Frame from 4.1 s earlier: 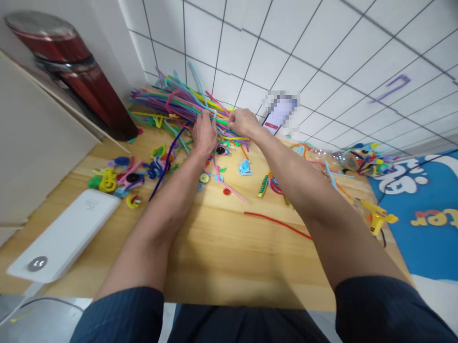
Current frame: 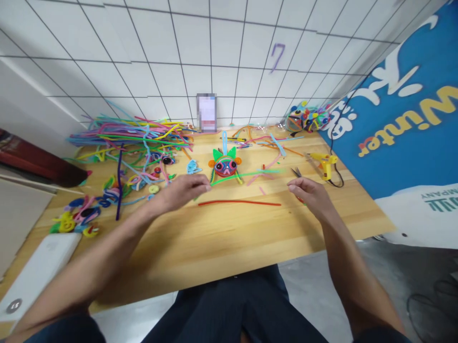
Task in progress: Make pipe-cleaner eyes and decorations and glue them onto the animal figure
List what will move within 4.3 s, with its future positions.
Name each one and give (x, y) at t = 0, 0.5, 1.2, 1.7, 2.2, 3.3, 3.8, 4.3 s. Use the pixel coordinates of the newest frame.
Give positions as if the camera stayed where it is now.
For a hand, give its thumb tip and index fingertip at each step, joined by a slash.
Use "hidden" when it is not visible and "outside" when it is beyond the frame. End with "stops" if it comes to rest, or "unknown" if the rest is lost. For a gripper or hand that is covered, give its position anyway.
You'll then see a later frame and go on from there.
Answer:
green pipe cleaner: (240, 175) (209, 159) (171, 140) stops
left hand: (210, 187)/(204, 194) (169, 138)/(161, 136) (230, 205)/(235, 204) (231, 202)/(234, 202) (233, 205)/(235, 205) (235, 212)/(237, 213) (232, 207)/(233, 208) (244, 224)/(242, 225)
right hand: (288, 186)/(288, 187) (297, 175)/(294, 178) (287, 139)/(283, 139) (276, 140)/(279, 143) (282, 136)/(279, 137) (271, 149)/(271, 149) (265, 164)/(262, 167) (247, 195)/(247, 196)

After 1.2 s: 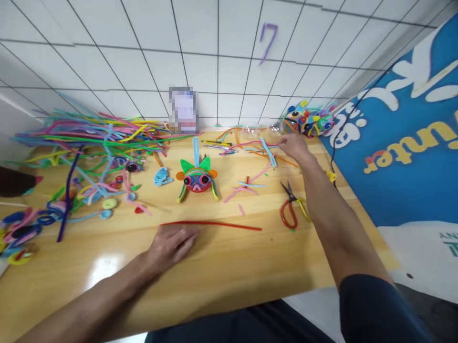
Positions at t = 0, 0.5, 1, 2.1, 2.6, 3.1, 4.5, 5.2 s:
red pipe cleaner: (211, 223) (211, 223) (211, 223) (211, 223) (211, 223) (205, 225) (200, 232) (198, 218)
left hand: (193, 233)/(199, 231) (193, 231)/(198, 229) (194, 234)/(199, 233) (202, 238)/(206, 238) (197, 234)/(202, 232) (210, 256)/(210, 254) (194, 241)/(196, 245) (185, 224)/(186, 227)
right hand: (281, 145)/(276, 145) (267, 147)/(270, 150) (273, 143)/(272, 143) (257, 160)/(257, 160) (246, 180)/(243, 182) (218, 219)/(219, 220) (221, 224)/(218, 227) (208, 226)/(213, 227)

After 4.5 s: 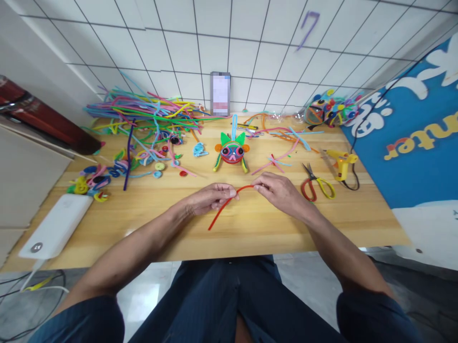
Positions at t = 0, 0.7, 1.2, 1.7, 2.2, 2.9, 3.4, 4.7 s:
red pipe cleaner: (239, 190) (237, 178) (242, 178) (238, 183) (239, 186) (243, 188) (242, 188) (238, 190)
left hand: (237, 193)/(235, 200) (232, 179)/(225, 187) (234, 182)/(228, 187) (228, 175)/(223, 182) (229, 176)/(224, 181) (230, 179)/(223, 182) (241, 189)/(238, 188) (246, 207)/(240, 206)
right hand: (255, 185)/(252, 189) (246, 185)/(247, 189) (251, 183)/(251, 186) (247, 189)/(249, 192) (251, 191)/(250, 195) (251, 192)/(249, 196) (244, 189)/(245, 195) (237, 191)/(236, 189)

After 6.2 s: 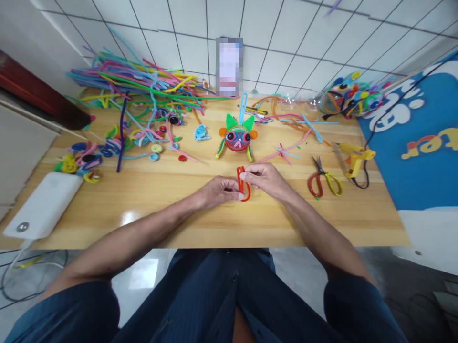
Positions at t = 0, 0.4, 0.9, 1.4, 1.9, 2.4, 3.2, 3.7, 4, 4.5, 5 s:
red pipe cleaner: (243, 185) (249, 174) (248, 177) (249, 180) (245, 181) (242, 183) (245, 186) (246, 188) (246, 188) (244, 182) (243, 180)
left hand: (247, 199)/(242, 197) (246, 190)/(245, 187) (245, 195)/(245, 195) (248, 203)/(245, 197) (247, 188)/(239, 190) (243, 190)/(236, 190) (246, 195)/(238, 196) (245, 197)/(239, 198) (245, 201)/(239, 198) (245, 194)/(237, 191) (248, 192)/(238, 189)
right hand: (240, 175)/(250, 184) (250, 161)/(257, 173) (250, 162)/(256, 174) (247, 166)/(253, 177) (245, 168)/(251, 181) (243, 172)/(248, 181) (249, 172)/(245, 176) (249, 172)/(247, 177) (247, 173)/(247, 177) (247, 172)/(248, 179) (245, 174)/(247, 181)

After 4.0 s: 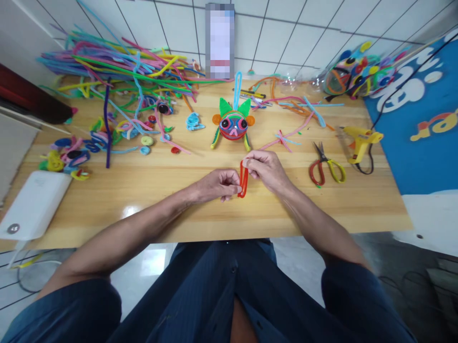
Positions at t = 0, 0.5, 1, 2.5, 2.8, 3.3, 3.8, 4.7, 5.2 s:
red pipe cleaner: (243, 179) (241, 173) (240, 171) (227, 158) (234, 164) (238, 172) (241, 174) stops
left hand: (243, 192)/(236, 190) (243, 185)/(234, 183) (246, 183)/(235, 181) (235, 167)/(227, 168) (241, 177)/(233, 174) (242, 185)/(235, 183) (245, 181)/(238, 183) (243, 188)/(238, 187) (247, 181)/(245, 182)
right hand: (244, 163)/(244, 168) (243, 162)/(245, 169) (242, 164)/(244, 172) (234, 174)/(237, 176) (236, 164)/(239, 166) (239, 163)/(247, 171) (242, 159)/(253, 170) (241, 162)/(249, 173) (240, 161)/(244, 172)

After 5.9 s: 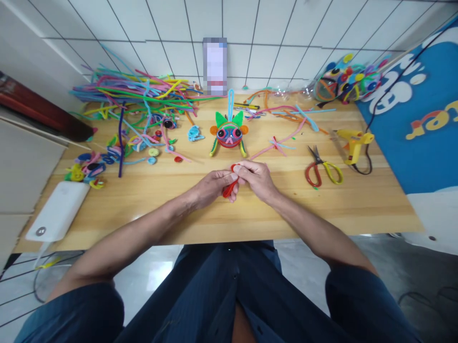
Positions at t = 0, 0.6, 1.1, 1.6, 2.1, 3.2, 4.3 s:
red pipe cleaner: (231, 183) (241, 169) (243, 165) (241, 164) (240, 164) (244, 170) (233, 169)
scissors with red and yellow handles: (321, 166) (321, 166) (319, 166) (330, 166) (258, 191) (254, 184) (262, 175)
left hand: (242, 175)/(241, 185) (243, 167)/(237, 179) (239, 166)/(241, 176) (236, 164)/(238, 175) (237, 165)/(233, 177) (243, 174)/(239, 186) (239, 160)/(237, 170)
right hand: (233, 167)/(234, 176) (241, 158)/(242, 166) (317, 171)/(327, 166) (321, 168)/(327, 155) (270, 202)/(248, 188) (254, 179)/(244, 185) (246, 177)/(251, 171)

